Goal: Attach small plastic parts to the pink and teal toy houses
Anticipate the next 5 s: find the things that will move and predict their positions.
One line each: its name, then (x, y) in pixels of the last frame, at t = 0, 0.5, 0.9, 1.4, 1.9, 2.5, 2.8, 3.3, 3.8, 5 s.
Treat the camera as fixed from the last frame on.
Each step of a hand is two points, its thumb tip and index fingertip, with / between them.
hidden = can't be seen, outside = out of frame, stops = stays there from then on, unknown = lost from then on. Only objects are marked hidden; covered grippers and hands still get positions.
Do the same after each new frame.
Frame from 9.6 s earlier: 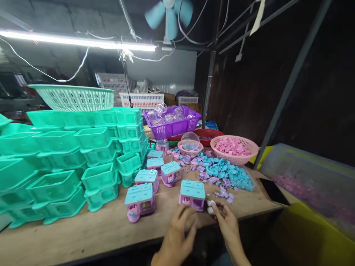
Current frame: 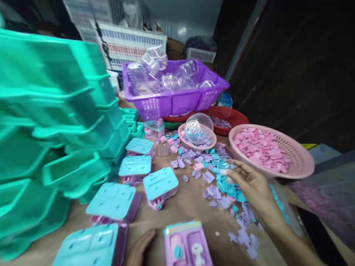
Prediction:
pink and teal toy house: (187, 245) outside outside outside outside outside outside outside outside outside
clear plastic window piece: (225, 165) (221, 197) (218, 234) outside outside outside outside outside hidden hidden

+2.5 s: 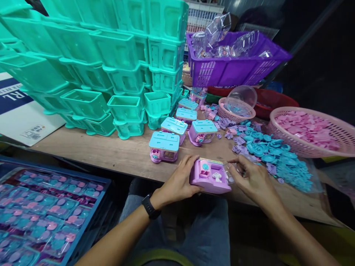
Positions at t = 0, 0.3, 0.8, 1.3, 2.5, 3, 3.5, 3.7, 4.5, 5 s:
pink and teal toy house: (211, 176) (211, 176) (211, 175) (207, 175) (209, 175) (209, 172) (207, 166) (208, 166) (199, 158) (201, 154)
left hand: (204, 192)/(201, 156) (204, 190)/(202, 156) (205, 188)/(202, 157) (203, 190)/(202, 156) (189, 181)/(206, 166) (200, 189)/(195, 157) (197, 177)/(193, 157) (195, 176)/(191, 159) (189, 170)/(187, 155) (218, 139)/(227, 131)
right hand: (231, 166)/(228, 165) (229, 165)/(228, 165) (232, 168)/(231, 166) (219, 165)/(217, 165) (215, 182)/(219, 162) unknown

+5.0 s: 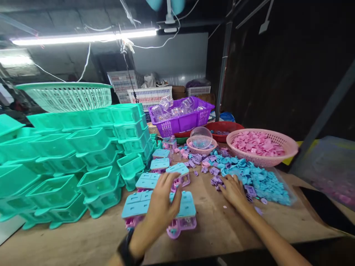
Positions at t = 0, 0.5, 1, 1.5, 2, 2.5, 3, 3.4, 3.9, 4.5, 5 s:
small lilac plastic part: hidden hidden (187, 153) (149, 165) (146, 168) (147, 165) (144, 164) (153, 158) (156, 157) hidden hidden
small lilac plastic part: hidden hidden hidden (166, 149) (160, 147) stops
left hand: (178, 185)/(183, 175) (192, 168)/(194, 165) (183, 157)/(186, 157) (151, 169)/(153, 168) (148, 172)/(151, 171) (149, 168)/(151, 168) (145, 169)/(147, 165) (152, 175)/(152, 173) (142, 173)/(144, 172) (140, 173)/(138, 164) (143, 177)/(135, 166)
right hand: (221, 183)/(218, 179) (218, 181)/(215, 181) (220, 181)/(219, 179) (166, 147)/(168, 150) (160, 145)/(160, 148) (160, 146)/(159, 147) (148, 164)/(150, 158) (155, 156)/(158, 161) (155, 155)/(157, 159) (153, 155)/(152, 153) (142, 170)/(143, 169)

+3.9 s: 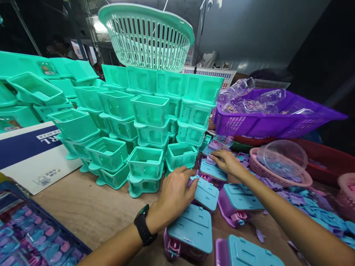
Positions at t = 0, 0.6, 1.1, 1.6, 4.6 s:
small lilac plastic part: (211, 160) hidden hidden (225, 164) hidden
small lilac star-shaped part: hidden (194, 178) (200, 187) hidden hidden
left hand: (196, 178)/(196, 176) (201, 181)/(196, 165) (209, 195)/(200, 172) outside/(284, 249) unknown
right hand: (209, 156)/(208, 161) (211, 158)/(208, 153) (215, 187)/(206, 178) (293, 204)/(290, 202) unknown

